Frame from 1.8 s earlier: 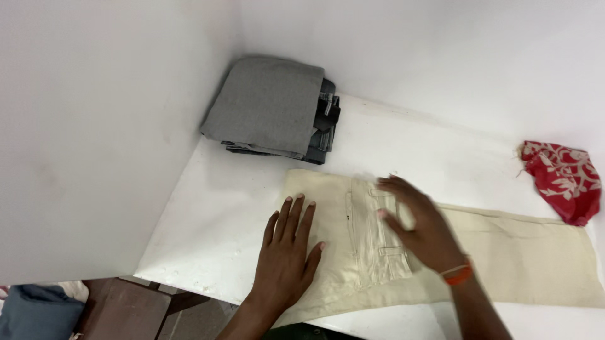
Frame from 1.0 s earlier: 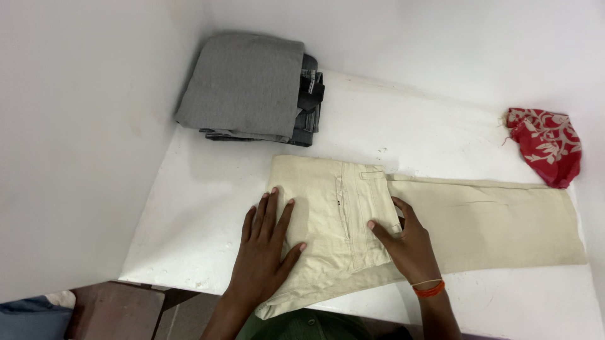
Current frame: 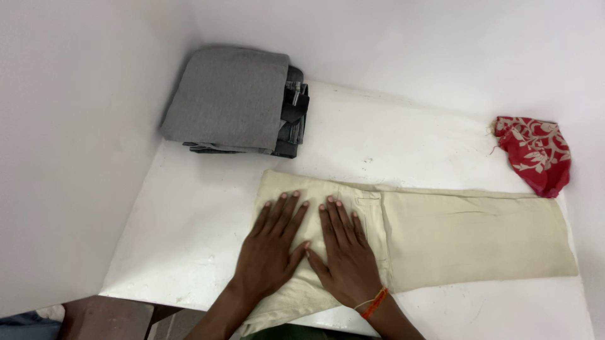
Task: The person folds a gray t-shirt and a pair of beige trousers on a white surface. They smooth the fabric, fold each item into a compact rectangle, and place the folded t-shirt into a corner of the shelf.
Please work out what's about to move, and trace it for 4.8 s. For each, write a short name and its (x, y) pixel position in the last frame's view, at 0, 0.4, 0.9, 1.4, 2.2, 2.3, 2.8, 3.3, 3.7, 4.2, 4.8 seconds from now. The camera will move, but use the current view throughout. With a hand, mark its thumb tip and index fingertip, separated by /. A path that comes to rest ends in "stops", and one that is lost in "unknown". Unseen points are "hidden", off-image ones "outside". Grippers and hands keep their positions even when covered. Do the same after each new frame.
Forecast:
left hand: (309, 241)/(304, 201) (285, 222)/(261, 184) (269, 201)/(248, 172) (274, 284)/(240, 261) (292, 234)/(277, 198) (303, 211)/(286, 176) (311, 231)/(292, 195) (283, 250)/(265, 211) (262, 252)/(248, 211) (258, 250)/(247, 211) (383, 207)/(384, 186)
right hand: (308, 248)/(325, 205) (325, 249)/(350, 205) (327, 249)/(348, 208) (266, 283)/(243, 246) (286, 248)/(292, 201) (300, 241)/(312, 192) (343, 232)/(359, 191) (300, 245)/(302, 205) (335, 233)/(348, 191) (457, 204)/(469, 173) (461, 207)/(461, 185)

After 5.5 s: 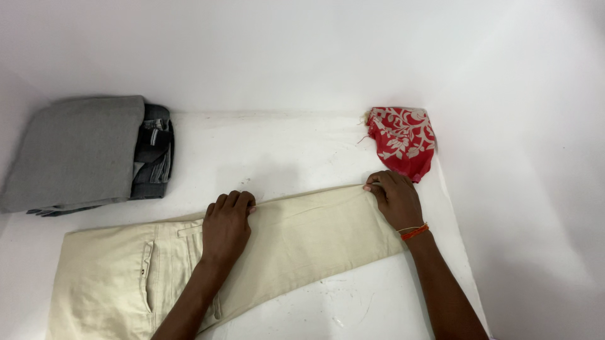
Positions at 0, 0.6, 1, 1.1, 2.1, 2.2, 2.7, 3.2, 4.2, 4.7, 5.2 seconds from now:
left hand: (250, 204)/(249, 207) (247, 202)/(247, 204) (247, 202)/(246, 204) (247, 204)/(247, 205) (300, 234)/(284, 206) (300, 236)/(288, 206) (304, 233)/(289, 205) (302, 238)/(287, 206) (301, 235)/(283, 206) (383, 221)/(370, 187) (256, 236)/(244, 206)
right hand: (365, 185)/(372, 183) (367, 181)/(379, 179) (371, 180)/(380, 178) (373, 179)/(380, 177) (302, 241)/(302, 208) (328, 237)/(337, 196) (362, 215)/(379, 179) (299, 240)/(294, 206) (366, 212)/(373, 183) (376, 205)/(378, 181) (373, 205)/(384, 179)

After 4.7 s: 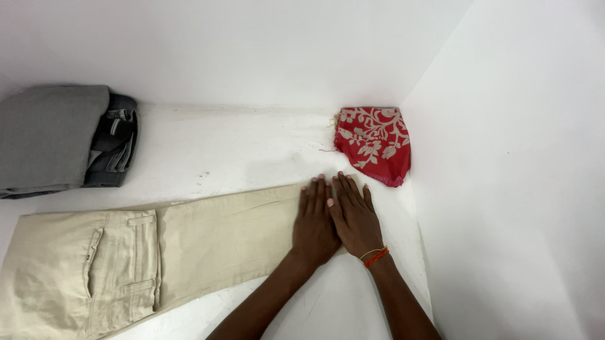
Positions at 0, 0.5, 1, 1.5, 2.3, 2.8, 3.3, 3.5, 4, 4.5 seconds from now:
left hand: (341, 218)/(328, 184) (207, 229)/(194, 199) (170, 241)/(155, 215) (175, 241)/(158, 215) (174, 243)/(160, 217) (171, 236)/(151, 215) (174, 239)/(151, 214) (175, 240)/(154, 214) (175, 237)/(155, 212) (144, 233)/(139, 210)
right hand: (331, 201)/(337, 177) (326, 201)/(341, 175) (197, 204)/(180, 191) (295, 183)/(271, 173) (389, 173)/(359, 163) (234, 201)/(203, 194) (279, 198)/(251, 192) (337, 186)/(306, 177) (384, 174)/(355, 163) (275, 195)/(279, 175)

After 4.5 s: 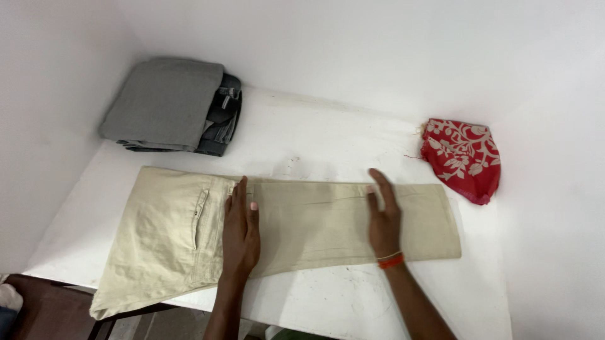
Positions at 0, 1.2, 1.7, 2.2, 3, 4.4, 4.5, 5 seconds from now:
left hand: (254, 201)/(244, 180) (268, 207)/(247, 183) (269, 206)/(245, 180) (149, 241)/(116, 226) (145, 251)/(104, 243) (128, 265)/(114, 241) (125, 281)/(111, 254) (102, 307)/(115, 291)
right hand: (369, 191)/(371, 173) (402, 221)/(433, 190) (397, 212)/(426, 185) (200, 240)/(192, 204) (133, 214)/(126, 166) (204, 184)/(219, 157) (166, 196)/(178, 163) (133, 176)/(129, 161)

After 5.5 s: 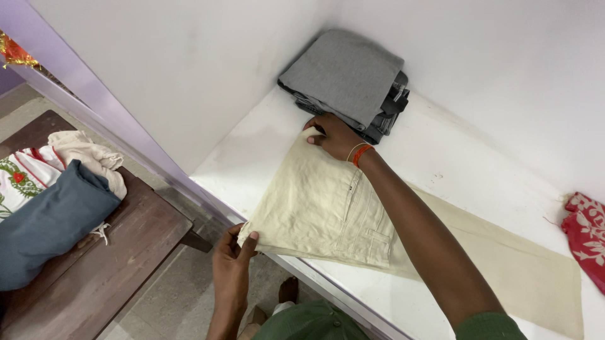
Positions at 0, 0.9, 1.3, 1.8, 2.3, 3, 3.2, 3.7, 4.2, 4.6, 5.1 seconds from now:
beige trousers: (399, 227) (423, 233) (464, 241) (460, 260) (463, 269) stops
left hand: (256, 236)/(250, 231) (366, 267)/(353, 249) (526, 326)/(520, 298) outside/(557, 339) (463, 256)/(465, 220) (466, 256)/(485, 231) (504, 255)/(526, 243) (491, 258)/(508, 232) (442, 252)/(433, 214) (435, 248)/(429, 211) (434, 232)/(428, 194)
right hand: (307, 140)/(308, 132) (418, 126)/(413, 107) (503, 166)/(496, 153) (520, 217)/(513, 209) (477, 238)/(493, 212) (493, 273)/(523, 249) (457, 280)/(486, 260) (495, 300)/(535, 285) (437, 255)/(452, 220) (476, 255)/(515, 235) (459, 233)/(480, 209)

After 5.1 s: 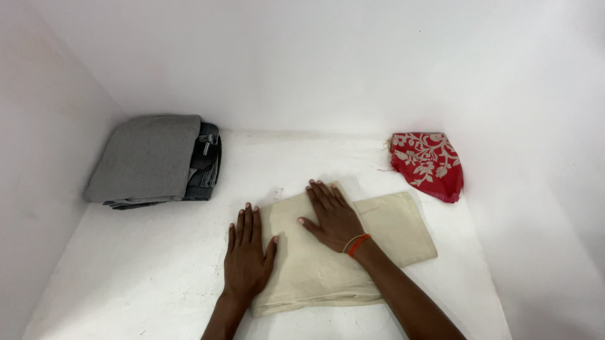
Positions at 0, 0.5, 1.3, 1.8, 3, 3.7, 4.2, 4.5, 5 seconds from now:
beige trousers: (326, 247) (326, 247) (326, 247) (325, 244) (310, 248) (298, 248) (281, 258) (286, 259) (290, 264)
left hand: (274, 236)/(252, 208) (271, 235)/(249, 210) (385, 201)/(389, 188) (411, 202)/(402, 193) (303, 220)/(313, 219) (350, 228)/(360, 206) (309, 204)/(300, 181) (273, 219)/(252, 196) (276, 221)/(271, 194)
right hand: (300, 220)/(311, 186) (342, 205)/(349, 182) (435, 246)/(456, 240) (429, 249)/(441, 244) (332, 281)/(331, 268) (315, 291)/(340, 249) (335, 260)/(330, 220) (333, 210)/(313, 193) (281, 226)/(286, 195)

